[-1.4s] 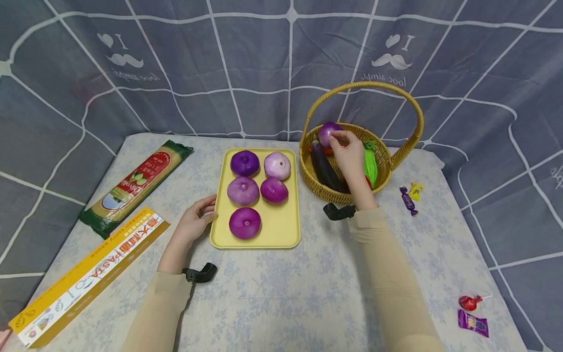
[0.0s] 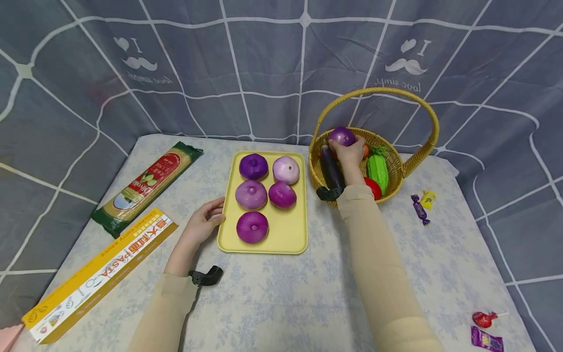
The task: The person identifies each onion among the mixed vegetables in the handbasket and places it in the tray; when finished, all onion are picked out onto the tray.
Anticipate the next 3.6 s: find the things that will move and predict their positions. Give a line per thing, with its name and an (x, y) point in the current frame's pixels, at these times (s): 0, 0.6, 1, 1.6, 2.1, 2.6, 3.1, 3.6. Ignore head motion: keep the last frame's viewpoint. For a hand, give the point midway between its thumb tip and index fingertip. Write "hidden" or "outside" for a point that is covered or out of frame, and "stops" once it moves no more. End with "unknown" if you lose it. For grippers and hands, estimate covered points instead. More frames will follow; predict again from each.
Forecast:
glossy purple onion: (341, 138) (346, 141) (344, 151) (307, 188) (286, 223) (286, 226) (287, 223) (289, 222)
right hand: (341, 137) (345, 141) (343, 148) (305, 187) (283, 221) (283, 224) (284, 225) (289, 221)

